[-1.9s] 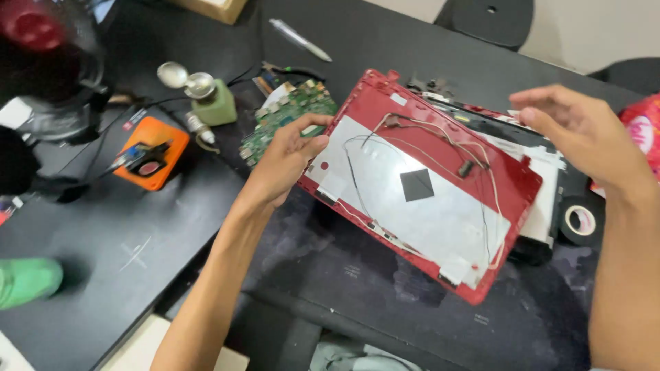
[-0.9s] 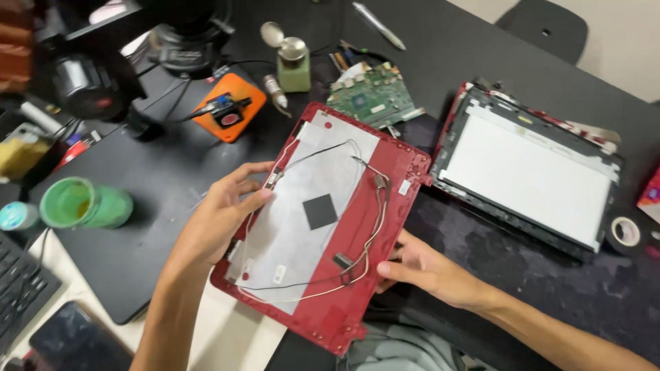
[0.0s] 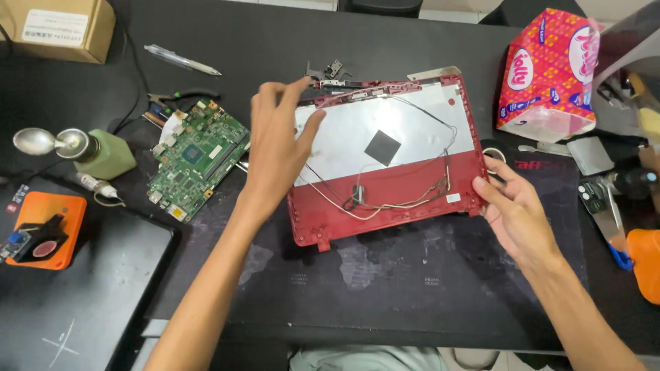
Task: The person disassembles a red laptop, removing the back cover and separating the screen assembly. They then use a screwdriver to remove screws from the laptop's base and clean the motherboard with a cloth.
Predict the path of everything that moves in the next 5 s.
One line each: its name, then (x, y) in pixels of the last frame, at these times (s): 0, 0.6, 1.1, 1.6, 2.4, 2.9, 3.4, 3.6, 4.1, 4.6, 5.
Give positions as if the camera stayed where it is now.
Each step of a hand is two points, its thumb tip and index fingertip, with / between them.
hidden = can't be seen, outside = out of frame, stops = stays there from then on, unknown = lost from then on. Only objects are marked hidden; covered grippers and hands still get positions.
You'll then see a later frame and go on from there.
red laptop lid cover with foil and wires: (384, 160) (387, 153) (381, 154) (472, 202) (546, 263) (532, 275) stops
red laptop palmrest with keyboard plate: hidden hidden hidden (387, 139) (387, 139) (371, 148) (346, 136) (321, 133) (138, 312) (130, 338) (123, 344)
left hand: (320, 115)/(307, 80) (297, 174)/(286, 157) (294, 173)/(291, 159) (383, 237)/(370, 215) (462, 292)/(445, 264) (294, 145)/(279, 142) (267, 155)/(254, 144) (229, 181)/(209, 171) outside outside outside
right hand: (480, 181)/(473, 161) (473, 192)/(481, 171) (472, 183)/(469, 171) (580, 242)/(575, 224) (644, 290)/(655, 282) (460, 135)/(456, 114) (448, 121)/(442, 116) (429, 108)/(430, 98) (219, 210)/(223, 196) (203, 238)/(200, 227) (215, 251)/(198, 237)

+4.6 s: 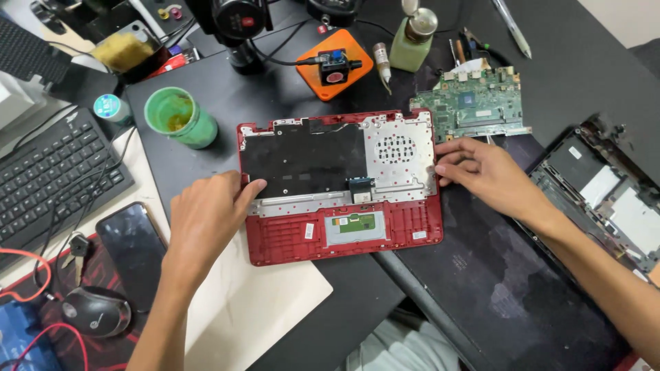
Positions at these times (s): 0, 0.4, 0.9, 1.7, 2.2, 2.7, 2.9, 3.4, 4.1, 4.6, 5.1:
pair of black wired laptop speakers: hidden hidden (605, 233) (605, 233) (611, 237) (619, 233) (630, 235) outside (354, 199) (310, 216) (334, 200)
left hand: (264, 184)/(237, 201) (277, 185)/(246, 198) (324, 164)/(296, 178) (528, 220)/(513, 207) (537, 208)/(570, 185) (522, 214)/(563, 177) (521, 218)/(560, 179) (545, 203)/(578, 176) (282, 219)/(270, 205) (262, 243)/(244, 247) (266, 240)/(250, 236)
right hand: (441, 168)/(434, 155) (464, 192)/(454, 167) (476, 318)/(461, 297) outside outside outside outside outside (442, 189)/(421, 175) (320, 224)/(300, 204) (395, 152)/(381, 140)

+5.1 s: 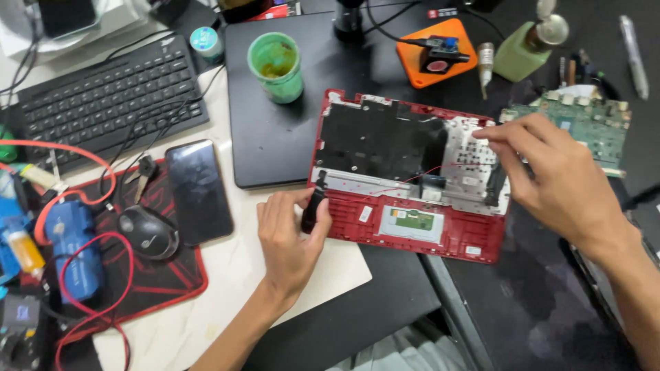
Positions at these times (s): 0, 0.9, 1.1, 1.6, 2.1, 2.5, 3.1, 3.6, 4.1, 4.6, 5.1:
pair of black wired laptop speakers: (407, 183) (464, 191) (470, 179) (433, 167) (418, 170) (456, 171) (404, 204) (402, 213) (411, 206) (412, 172) (415, 171)
left hand: (325, 204)/(312, 195) (391, 210)/(391, 186) (448, 212)/(452, 195) (427, 173)/(434, 155) (422, 186)/(416, 160) (423, 199)/(421, 170) (308, 202)/(295, 181) (314, 205)/(301, 190) (317, 196)/(306, 186) (316, 147)/(302, 142) (322, 142)/(307, 141)
right hand: (491, 152)/(481, 135) (513, 170)/(523, 136) (485, 176)/(499, 150) (509, 184)/(539, 111) (433, 204)/(447, 161) (537, 187)/(533, 163) (510, 214)/(505, 189) (506, 218)/(508, 191) (512, 214)/(519, 180) (511, 194)/(525, 159) (501, 109)/(517, 73)

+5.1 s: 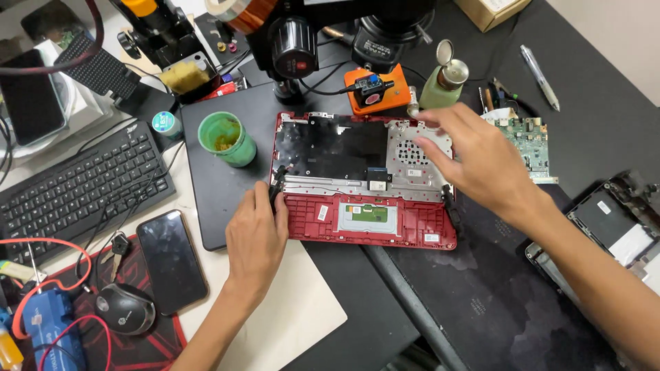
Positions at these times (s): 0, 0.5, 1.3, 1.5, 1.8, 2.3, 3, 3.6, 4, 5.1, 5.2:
pair of black wired laptop speakers: (363, 206) (368, 208) (363, 209) (364, 214) (362, 211) (270, 210) (273, 214) (360, 215) (359, 217) (265, 213) (266, 215)
orange box with black and blue module: (376, 90) (370, 94) (363, 95) (362, 98) (355, 90) (342, 97) (342, 97) (362, 92) (368, 94) (373, 91) (373, 91)
left hand: (280, 195)/(267, 196) (281, 200)/(270, 198) (277, 202)/(263, 202) (272, 206)/(263, 203) (274, 212)/(256, 205) (267, 223)/(250, 220) (271, 221)/(253, 227) (273, 218)/(259, 220) (273, 219)/(259, 214) (265, 217)/(250, 215) (266, 217)/(252, 215)
right hand: (416, 144)/(422, 115) (370, 100)/(366, 76) (351, 90)/(365, 74) (350, 97)/(357, 78) (348, 104)/(355, 76) (289, 199)/(279, 180) (283, 187)/(272, 165) (367, 95)/(370, 80) (373, 98)/(372, 78) (299, 221)/(279, 196) (297, 223)/(275, 199)

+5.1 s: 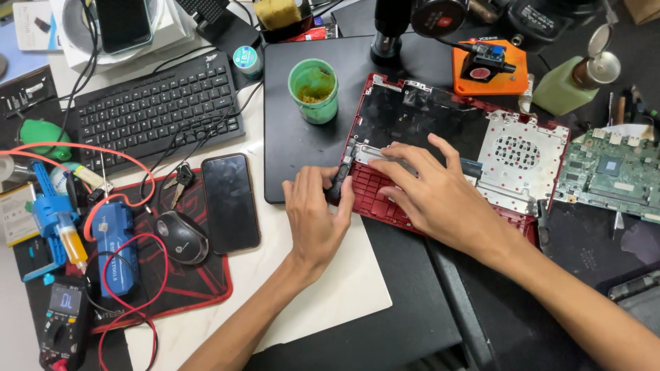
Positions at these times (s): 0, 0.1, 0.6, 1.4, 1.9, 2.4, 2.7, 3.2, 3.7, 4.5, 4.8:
pair of black wired laptop speakers: (341, 175) (342, 177) (346, 176) (344, 183) (347, 184) (449, 191) stops
green motherboard: (614, 173) (614, 173) (614, 173) (614, 173) (614, 173) (614, 173) (614, 173) (656, 154) outside outside outside
crumpled white tissue: (625, 131) (625, 131) (625, 131) (625, 131) (625, 131) (625, 131) (625, 131) (625, 131) (625, 131) (619, 124) (636, 104)
left hand: (349, 181)/(335, 176) (350, 181)/(336, 176) (334, 186)/(324, 171) (319, 187)/(320, 185) (332, 192)/(332, 189) (339, 179)/(337, 176) (392, 170)/(387, 159) (552, 204)/(556, 193) (572, 207)/(577, 196) (616, 171)/(625, 155) (659, 143)/outside
right hand: (388, 196)/(374, 164) (384, 197)/(369, 166) (377, 191)/(352, 162) (359, 214)/(341, 179) (353, 217)/(345, 184) (408, 203)/(400, 155) outside outside outside outside outside

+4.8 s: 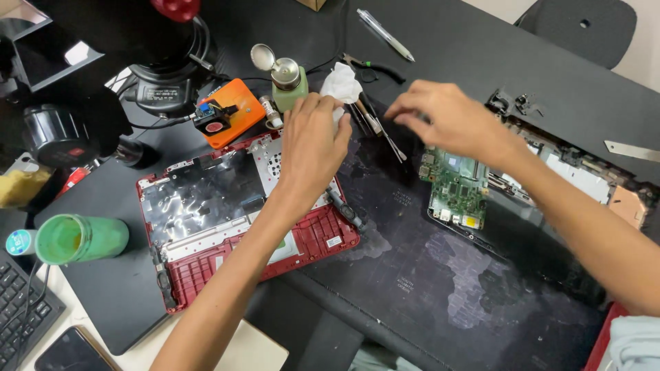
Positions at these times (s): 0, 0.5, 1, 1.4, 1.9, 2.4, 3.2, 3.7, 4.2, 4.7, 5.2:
pair of black wired laptop speakers: (256, 247) (256, 247) (256, 247) (256, 247) (170, 269) (175, 262) (178, 255) (175, 254) (177, 264) (178, 263) (175, 255)
crumpled white tissue: (340, 88) (334, 91) (341, 93) (342, 125) stops
thin metal precision tool: (379, 126) (368, 130) (358, 133) (311, 157) (61, 284) (94, 269) (84, 258) (73, 261) (85, 274) (82, 268) (82, 250)
left hand: (346, 119)/(340, 105) (336, 117)/(328, 108) (343, 127)/(336, 115) (296, 212)/(283, 198) (145, 289)/(125, 282) (161, 287)/(141, 273) (171, 285)/(157, 269) (168, 285)/(153, 270) (159, 289)/(143, 285) (161, 290)/(145, 284) (172, 284)/(154, 267)
right hand: (399, 120)/(391, 112) (349, 121)/(350, 108) (387, 144)/(389, 125) (361, 140)/(359, 124) (183, 250)/(180, 234) (193, 257)/(190, 242) (181, 254)/(181, 242) (178, 254)/(178, 241) (180, 264)/(176, 252) (176, 258)/(172, 247) (197, 237)/(196, 222)

